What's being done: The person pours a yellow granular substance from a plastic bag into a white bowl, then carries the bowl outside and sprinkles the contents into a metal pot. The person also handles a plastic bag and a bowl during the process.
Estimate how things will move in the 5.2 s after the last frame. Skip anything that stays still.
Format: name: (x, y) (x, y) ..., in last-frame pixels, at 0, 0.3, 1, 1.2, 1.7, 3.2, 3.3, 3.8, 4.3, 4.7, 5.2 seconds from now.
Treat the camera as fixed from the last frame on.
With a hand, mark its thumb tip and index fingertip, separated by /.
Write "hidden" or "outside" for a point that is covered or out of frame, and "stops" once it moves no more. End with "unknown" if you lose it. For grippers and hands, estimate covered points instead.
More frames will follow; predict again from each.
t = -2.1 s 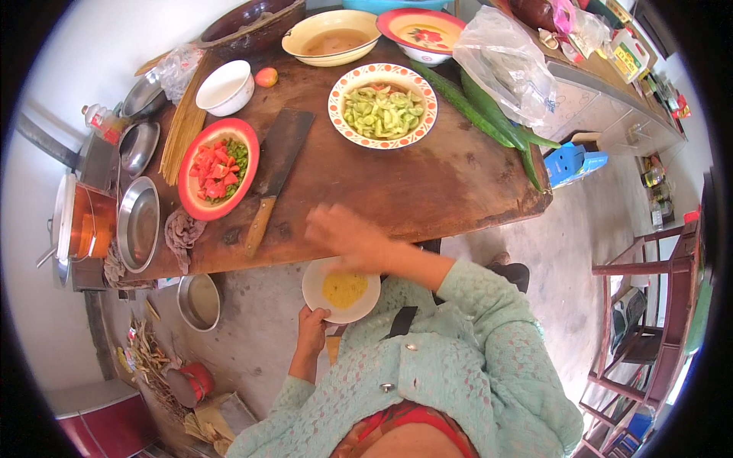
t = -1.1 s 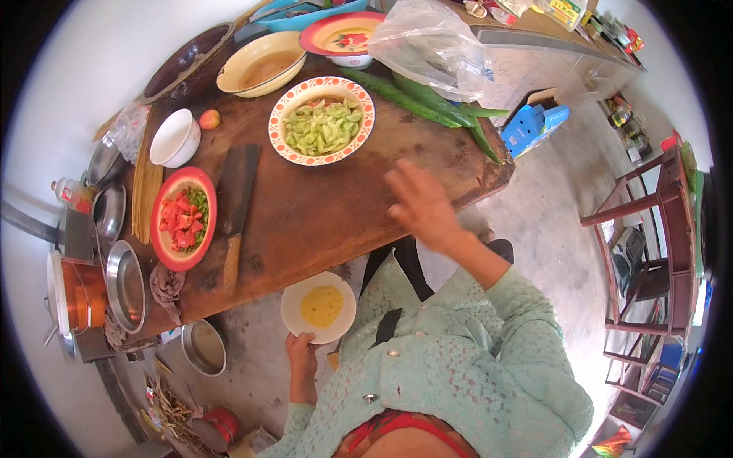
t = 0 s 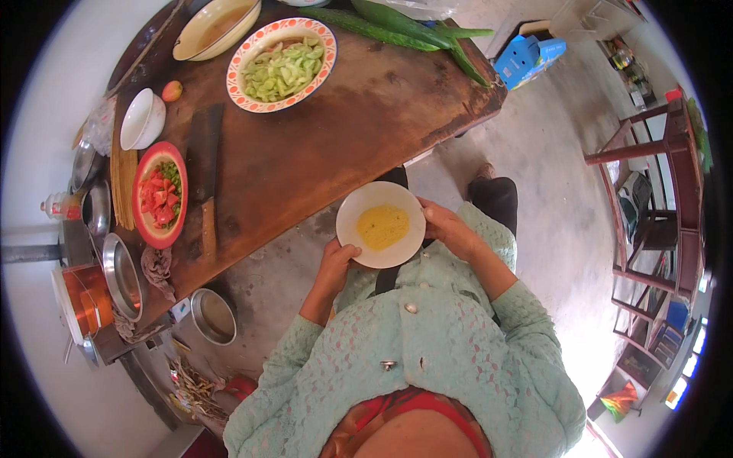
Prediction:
white bowl of yellow grains: (380, 224) (413, 215) (476, 209) (492, 204) (503, 197) (558, 166) (557, 162) (572, 155) (582, 173) (620, 203) (632, 238)
left hand: (356, 249)/(363, 234) (383, 234)/(393, 221) (406, 174)/(410, 147) (401, 153)/(409, 129) (405, 157)/(412, 131) (372, 176)/(375, 136) (373, 178)/(376, 137) (367, 187)/(375, 145) (364, 185)/(377, 142) (353, 166)/(370, 137) (566, 157)/(559, 157)
right hand: (428, 208)/(413, 200) (447, 211)/(428, 205) (505, 223)/(489, 205) (521, 221)/(503, 197) (534, 219)/(515, 191) (574, 187)/(563, 178) (574, 181)/(562, 173) (592, 173)/(575, 162) (604, 193)/(585, 180) (633, 228)/(620, 211) (640, 267)/(630, 249)

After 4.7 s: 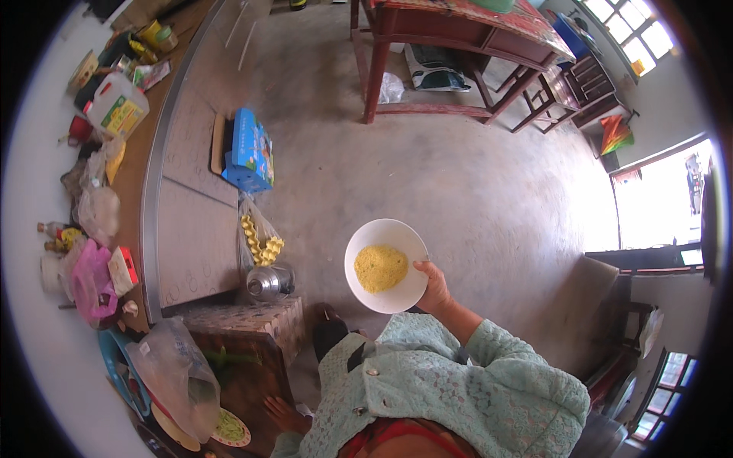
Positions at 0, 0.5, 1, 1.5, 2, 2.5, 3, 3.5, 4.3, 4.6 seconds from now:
white bowl of yellow grains: (387, 266) (427, 261) (461, 258) (483, 208) (516, 187) (564, 150) (586, 145) (623, 151) (630, 154) (634, 159)
left hand: (289, 406)/(275, 398) (322, 325)/(322, 319) (435, 246)/(441, 244) (478, 191)/(462, 188) (503, 165)/(505, 178) (562, 127)/(556, 139) (583, 123)/(578, 134) (621, 133)/(617, 143) (629, 144)/(624, 151) (633, 147)/(629, 155)
right hand: (417, 264)/(397, 259) (461, 265)/(440, 255) (484, 264)/(471, 252) (525, 191)/(517, 174) (561, 184)/(561, 175) (546, 241)/(543, 244) (585, 210)/(583, 211) (569, 242)/(560, 251) (603, 235)/(601, 239) (612, 236)/(608, 241)

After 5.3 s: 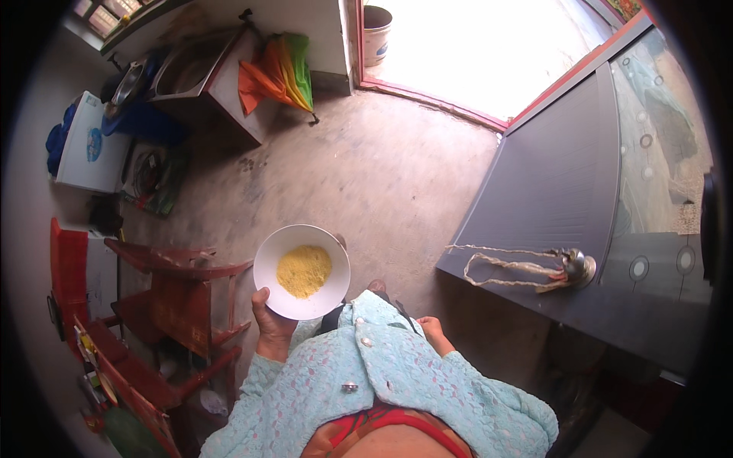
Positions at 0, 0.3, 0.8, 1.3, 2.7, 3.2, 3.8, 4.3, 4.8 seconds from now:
white bowl of yellow grains: (301, 271) (334, 191) (385, 86) (405, 50) outside outside outside outside outside
metal bucket with wire handle: (374, 34) (374, 34) (374, 34) (374, 34) (374, 34) (374, 34) (374, 34) (361, 18) (351, 7)
left hand: (262, 288)/(283, 258) (296, 196)/(318, 186) (355, 75)/(370, 87) (382, 35)/(387, 51) outside outside outside/(411, 2) outside/(407, 1) outside
right hand: (411, 323)/(413, 324) (434, 284)/(435, 288) (446, 226)/(446, 232) (464, 177)/(464, 180) (486, 49)/(484, 52) (452, 13)/(450, 16) (388, 16)/(378, 14) (362, 1)/(364, 4) outside/(360, 0)

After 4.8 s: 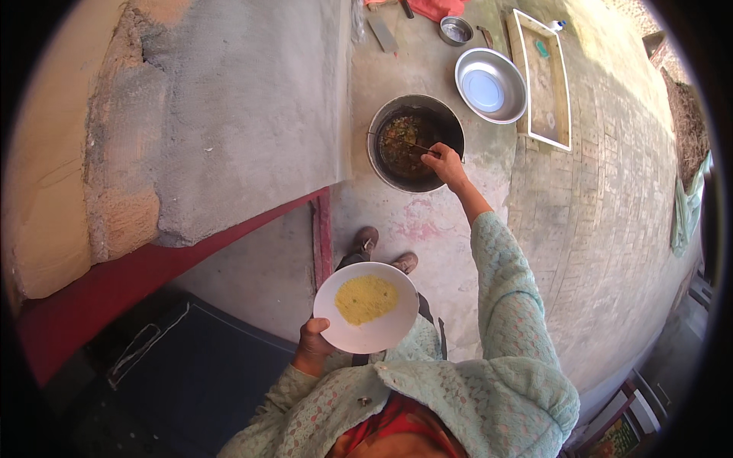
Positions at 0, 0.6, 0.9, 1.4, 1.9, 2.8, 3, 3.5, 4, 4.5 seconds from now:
white bowl of yellow grains: (366, 307) (384, 278) (431, 278) (487, 289) (508, 206) (499, 165) (477, 163) (398, 185) (447, 159) (474, 164)
left hand: (324, 321)/(344, 289) (336, 299)/(359, 258) (381, 303)/(404, 249) (443, 321)/(463, 261) (469, 227)/(479, 178) (457, 197)/(464, 148) (433, 200)/(441, 150) (355, 234)/(360, 181) (396, 205)/(406, 147) (425, 199)/(438, 150)
right hand: (423, 157)/(429, 156) (425, 253)/(420, 240) (499, 269)/(498, 264) (515, 284)/(525, 277) (527, 199)/(534, 189) (538, 149)/(545, 145) (540, 127)/(541, 129) (487, 118)/(486, 109) (502, 180)/(510, 164) (497, 179)/(504, 171)

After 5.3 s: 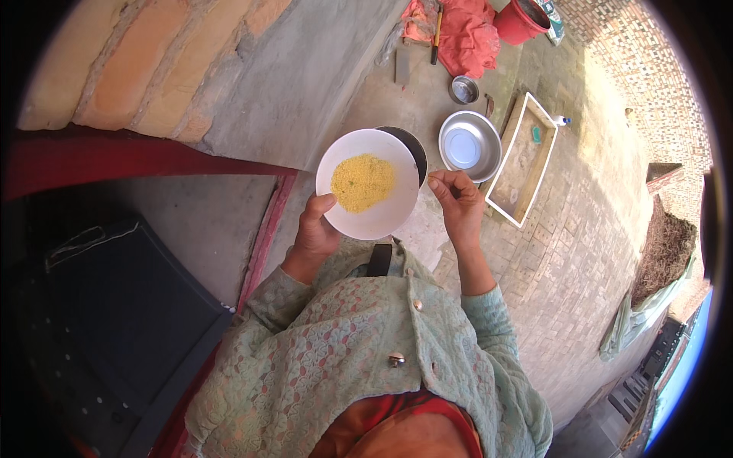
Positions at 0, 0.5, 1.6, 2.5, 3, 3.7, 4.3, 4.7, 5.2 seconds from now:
white bowl of yellow grains: (368, 183) (348, 179) (387, 187) (396, 189) (393, 187) (390, 186) (377, 190) (382, 194) (389, 196)
left hand: (329, 196)/(350, 169) (309, 195)/(329, 168) (344, 193)/(373, 172) (353, 195)/(381, 175) (352, 193)/(380, 173) (350, 190)/(375, 171) (337, 203)/(361, 175) (344, 207)/(364, 180) (345, 207)/(373, 184)
right hand: (431, 181)/(432, 176) (433, 167)/(432, 162) (417, 181)/(408, 171) (390, 226)/(385, 221) (392, 244)/(395, 235) (394, 248)/(400, 238) (436, 178)/(442, 161) (404, 193)/(406, 172) (391, 222)/(377, 210)

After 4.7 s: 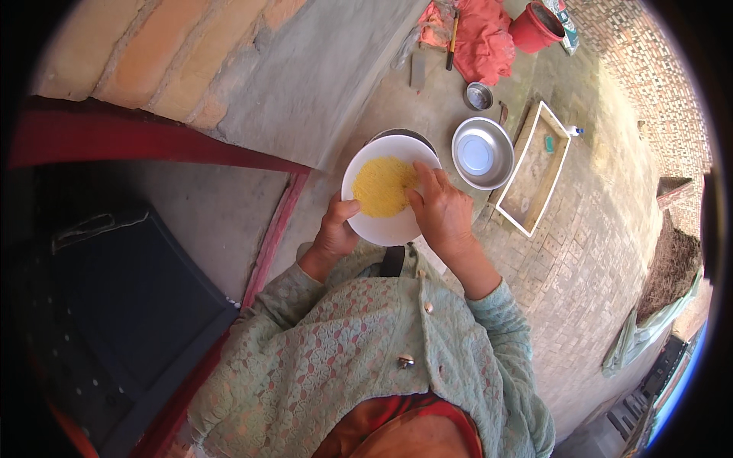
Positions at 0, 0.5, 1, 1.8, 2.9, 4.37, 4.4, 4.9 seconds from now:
white bowl of yellow grains: (393, 190) (399, 192) (400, 195) (401, 197) (399, 197) (404, 196) stops
left hand: (354, 200)/(376, 176) (355, 200)/(384, 180) (357, 203)/(388, 180) (358, 208)/(387, 183) (358, 205)/(389, 182) (366, 201)/(393, 179) (366, 201)/(393, 179) (371, 206)/(394, 178)
right hand: (415, 190)/(417, 169) (400, 218)/(387, 204) (421, 188)/(421, 182) (403, 211)/(408, 209) (428, 205)/(431, 198) (432, 199)/(428, 200) (431, 196)/(428, 198) (417, 196)/(418, 191)

